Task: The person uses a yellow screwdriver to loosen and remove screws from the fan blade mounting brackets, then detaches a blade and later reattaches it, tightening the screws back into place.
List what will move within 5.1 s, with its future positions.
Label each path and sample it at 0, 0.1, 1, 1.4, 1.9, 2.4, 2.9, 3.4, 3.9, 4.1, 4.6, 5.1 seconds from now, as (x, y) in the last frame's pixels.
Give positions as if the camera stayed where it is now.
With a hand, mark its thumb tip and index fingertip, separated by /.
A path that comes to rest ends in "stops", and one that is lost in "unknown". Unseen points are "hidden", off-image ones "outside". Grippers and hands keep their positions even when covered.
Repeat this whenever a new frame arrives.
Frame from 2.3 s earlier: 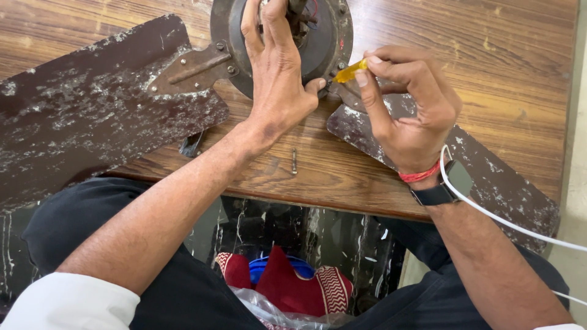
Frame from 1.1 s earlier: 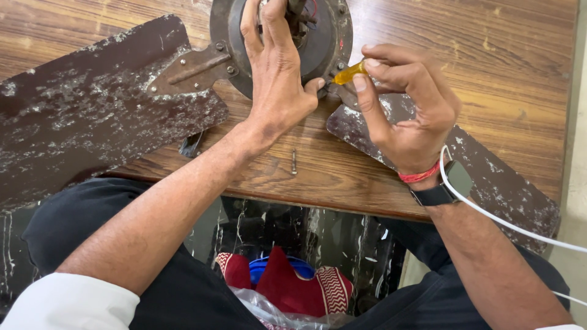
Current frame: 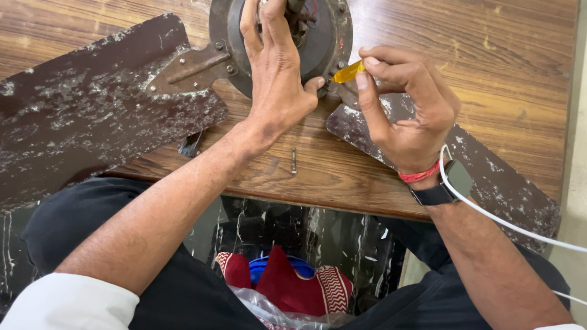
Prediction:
left hand: (320, 72)/outside (319, 74)/(282, 0) (320, 72)/outside (320, 73)/outside (319, 72)/outside (319, 72)/outside (321, 71)/outside (319, 71)/outside (321, 71)/outside (321, 73)/outside (320, 70)/outside (320, 70)/outside
right hand: (365, 76)/(371, 74) (359, 73)/(369, 70) (363, 75)/(370, 72) (362, 77)/(371, 74) (364, 77)/(372, 74) (364, 76)/(372, 73) (364, 76)/(372, 72) (364, 74)/(373, 72) (364, 69)/(373, 66) (362, 71)/(375, 67) (367, 68)/(378, 64) (367, 66)/(378, 62)

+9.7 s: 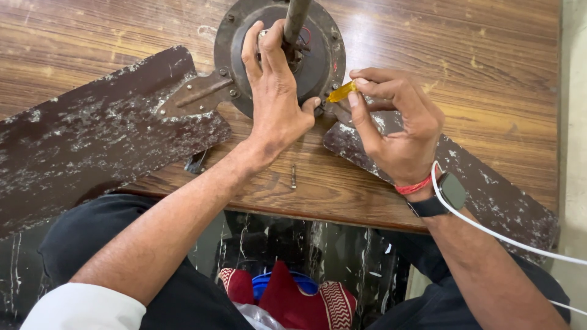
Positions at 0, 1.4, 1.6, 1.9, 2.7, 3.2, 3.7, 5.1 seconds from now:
yellow screwdriver: (342, 92) (339, 95) (338, 93) (337, 95) (343, 91) (339, 97) (341, 104) (374, 124)
left hand: (311, 95)/(282, 24) (312, 95)/(283, 26) (311, 94)/(283, 25) (310, 93)/(282, 24) (311, 94)/(283, 24) (310, 95)/(282, 24) (312, 93)/(282, 22) (294, 47)/(299, 19)
right hand: (352, 94)/(359, 89) (345, 95)/(357, 85) (345, 99)/(351, 86) (341, 100)/(348, 85) (343, 95)/(359, 82) (334, 96)/(335, 72) (346, 104)/(339, 87) (348, 97)/(350, 77)

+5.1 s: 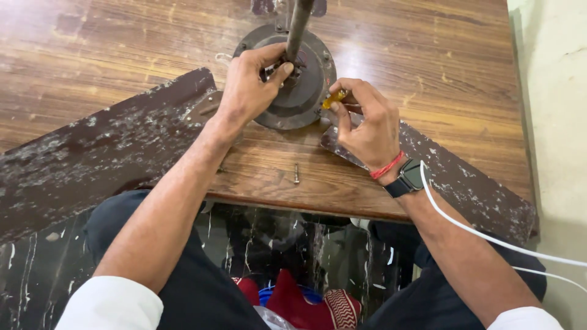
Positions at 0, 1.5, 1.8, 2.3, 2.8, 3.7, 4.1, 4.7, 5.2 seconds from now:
yellow screwdriver: (334, 99) (232, 192) (207, 202) stops
long metal bolt: (296, 173) (282, 173) (281, 173) hidden hidden hidden hidden outside outside
dark metal fan shackle clamp: hidden hidden hidden (209, 183) (204, 185) outside outside outside outside
left hand: (289, 67)/(292, 45) (277, 72)/(276, 24) (268, 71)/(274, 32) (273, 80)/(278, 35) (273, 76)/(277, 32) (275, 9)/outside outside outside outside
right hand: (335, 104)/(333, 86) (281, 182)/(293, 168) (287, 177)/(292, 168) (217, 174)/(223, 162) (234, 183)/(236, 175) outside outside outside outside

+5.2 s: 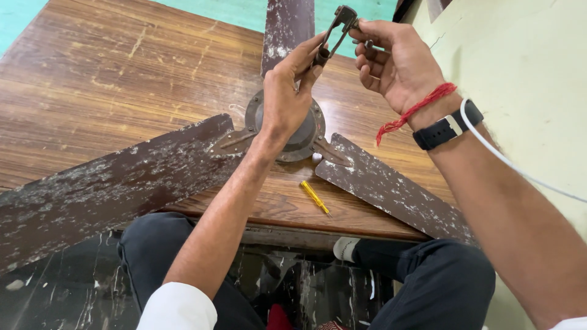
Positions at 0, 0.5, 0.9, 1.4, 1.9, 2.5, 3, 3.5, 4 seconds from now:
long metal bolt: (369, 44) (366, 45) (364, 48) (364, 58) hidden hidden (352, 50) (329, 65) (330, 66)
dark metal fan shackle clamp: (340, 25) (338, 27) (335, 29) (331, 32) (330, 37) stops
left hand: (315, 71)/(320, 34) (315, 68)/(320, 43) (316, 66)/(318, 48) (316, 66)/(317, 50) (320, 68)/(319, 49) (322, 69)/(318, 47) stops
right hand: (366, 23)/(354, 36) (363, 25)/(354, 39) (357, 27)/(348, 40) (353, 32)/(345, 45) (351, 41)/(344, 52) (350, 42)/(345, 50) (357, 58)/(350, 44) (332, 76)/(331, 65) (332, 74)/(330, 67)

